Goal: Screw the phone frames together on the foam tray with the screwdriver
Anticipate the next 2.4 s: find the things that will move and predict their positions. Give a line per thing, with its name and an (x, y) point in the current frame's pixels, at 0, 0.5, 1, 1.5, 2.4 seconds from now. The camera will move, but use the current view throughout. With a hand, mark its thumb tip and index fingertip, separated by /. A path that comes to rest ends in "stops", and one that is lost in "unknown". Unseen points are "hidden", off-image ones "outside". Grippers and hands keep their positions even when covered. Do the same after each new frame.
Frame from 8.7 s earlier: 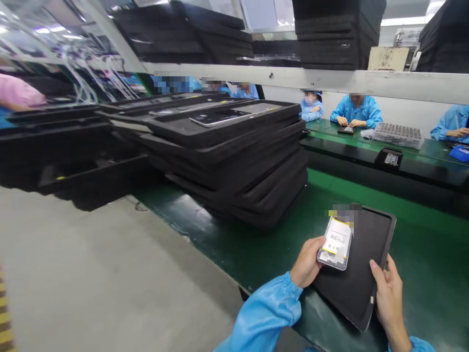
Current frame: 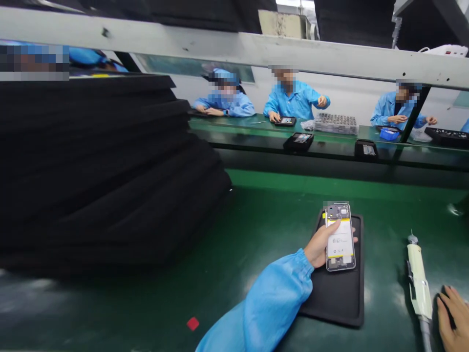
left hand: (340, 221)/(350, 224) (319, 210)/(351, 225) (319, 211)/(351, 222) (315, 209)/(350, 222) (331, 261)/(323, 277)

